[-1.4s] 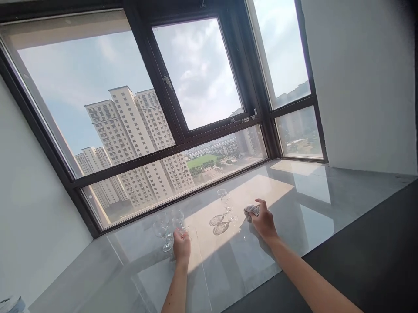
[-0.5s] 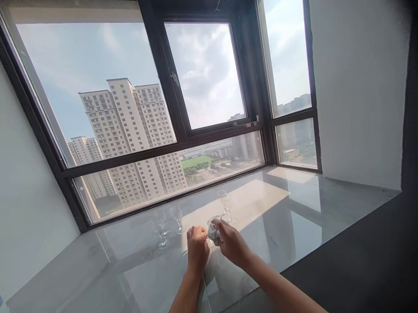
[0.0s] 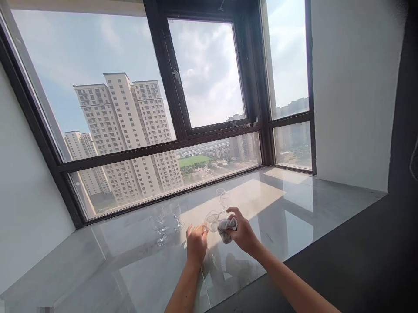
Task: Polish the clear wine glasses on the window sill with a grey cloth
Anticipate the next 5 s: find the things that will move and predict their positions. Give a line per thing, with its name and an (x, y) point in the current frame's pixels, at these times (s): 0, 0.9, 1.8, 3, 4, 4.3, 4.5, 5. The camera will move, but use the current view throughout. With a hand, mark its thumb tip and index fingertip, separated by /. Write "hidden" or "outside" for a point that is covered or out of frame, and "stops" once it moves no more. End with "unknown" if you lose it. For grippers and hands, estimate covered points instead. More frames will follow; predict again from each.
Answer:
grey cloth: (227, 228) (245, 212) (259, 214) stops
clear wine glass: (210, 223) (217, 227) (231, 221) (230, 217) stops
left hand: (203, 230)/(209, 230) (218, 238)/(222, 243) (234, 232)/(231, 229) (220, 221)/(225, 216) (219, 221)/(223, 218) (234, 240)/(238, 226) (235, 238)/(237, 224) (234, 234)/(236, 222)
right hand: (229, 229)/(227, 213) (244, 211)/(251, 203) (262, 215)/(262, 206) stops

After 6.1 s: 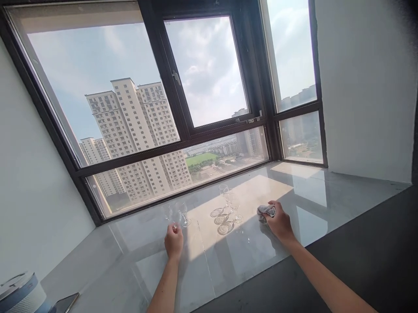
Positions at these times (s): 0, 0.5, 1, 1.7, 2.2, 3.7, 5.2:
grey cloth: (266, 212) (220, 236) (223, 211) (222, 218) (226, 226) (254, 228) (255, 228)
clear wine glass: (172, 221) (215, 233) (217, 229) (216, 224) (218, 229) (205, 224) (222, 196)
left hand: (179, 227)/(178, 225) (204, 235)/(209, 235) (205, 232)/(208, 232) (207, 233)/(209, 239) (210, 235)/(213, 235) (213, 232)/(209, 239) (187, 217)/(180, 213)
right hand: (266, 211)/(268, 204) (231, 241)/(217, 237) (227, 213)/(223, 201) (229, 221)/(218, 207) (233, 226)/(224, 210) (258, 229)/(256, 217) (256, 227)/(258, 217)

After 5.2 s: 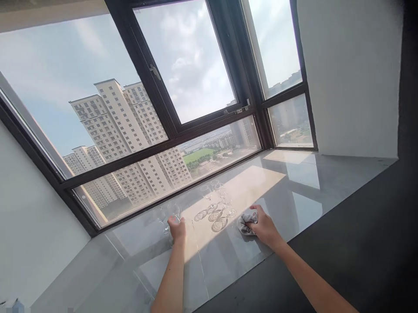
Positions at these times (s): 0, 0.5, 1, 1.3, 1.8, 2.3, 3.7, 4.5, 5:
grey cloth: (248, 221) (249, 220) (246, 223) (221, 233) (230, 211) (227, 222) (225, 218) (228, 216) (236, 213)
clear wine glass: (175, 216) (187, 218) (206, 222) (215, 223) (216, 220) (218, 222) (218, 222) (222, 221) (221, 220)
left hand: (181, 217)/(174, 214) (190, 220)/(192, 218) (209, 227)/(214, 222) (209, 227)/(214, 227) (208, 225)/(213, 226) (209, 229)/(217, 227) (209, 227)/(215, 225) (217, 231)/(222, 229) (215, 229)/(220, 232)
right hand: (248, 220)/(250, 209) (249, 221)/(250, 209) (247, 223)/(247, 211) (228, 234)/(219, 217) (236, 211)/(231, 198) (236, 225)/(225, 210) (232, 223)/(224, 202) (234, 220)/(225, 196) (237, 214)/(240, 198)

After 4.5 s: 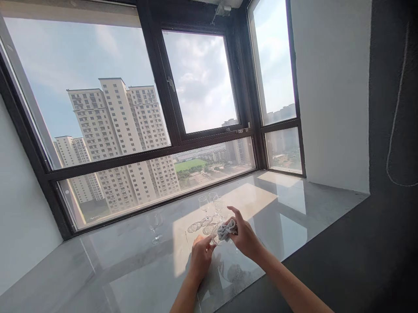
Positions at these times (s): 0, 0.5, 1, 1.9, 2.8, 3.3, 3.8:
grey cloth: (227, 230) (235, 227) (247, 231) (245, 230) stops
clear wine glass: (219, 234) (219, 233) (207, 227) (210, 215) (208, 212) (208, 212) hidden
clear wine glass: (155, 229) (155, 229) (155, 229) (155, 229) (151, 229) (159, 226) (206, 230)
left hand: (212, 244)/(217, 243) (211, 242)/(215, 246) (208, 236)/(208, 234) (211, 226)/(211, 224) (159, 233)/(151, 230) (162, 231)/(164, 232) (208, 243)/(211, 244)
right hand: (233, 234)/(227, 209) (236, 228)/(239, 213) (254, 234)/(249, 210) (251, 233)/(244, 216) (251, 234)/(247, 218) (251, 234)/(245, 214) (250, 233)/(245, 213)

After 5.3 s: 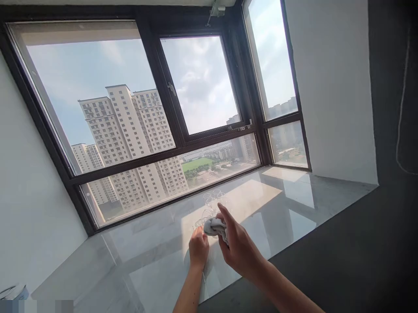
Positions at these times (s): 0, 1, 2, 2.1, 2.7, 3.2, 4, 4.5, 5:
grey cloth: (215, 228) (225, 216) (222, 230) (222, 229) (250, 217) (249, 217) (251, 217) stops
clear wine glass: hidden (213, 225) (216, 228) (216, 228) (205, 222) (214, 219) (217, 225) (219, 229) (191, 247)
right hand: (224, 235)/(219, 207) (232, 220)/(225, 204) (221, 231)/(222, 217) (220, 230)/(223, 216) (252, 221)/(251, 207) (253, 220)/(252, 207) (252, 218)/(256, 207) stops

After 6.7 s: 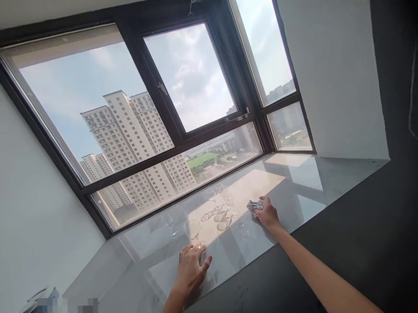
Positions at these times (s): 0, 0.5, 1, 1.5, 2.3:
clear wine glass: (233, 212) (233, 212) (233, 212) (233, 219) (173, 259)
clear wine glass: (197, 245) (172, 236) stops
left hand: (209, 255)/(206, 245) (186, 241)/(181, 238) (179, 245)/(175, 242) (243, 223)/(237, 212) (186, 270)/(182, 257)

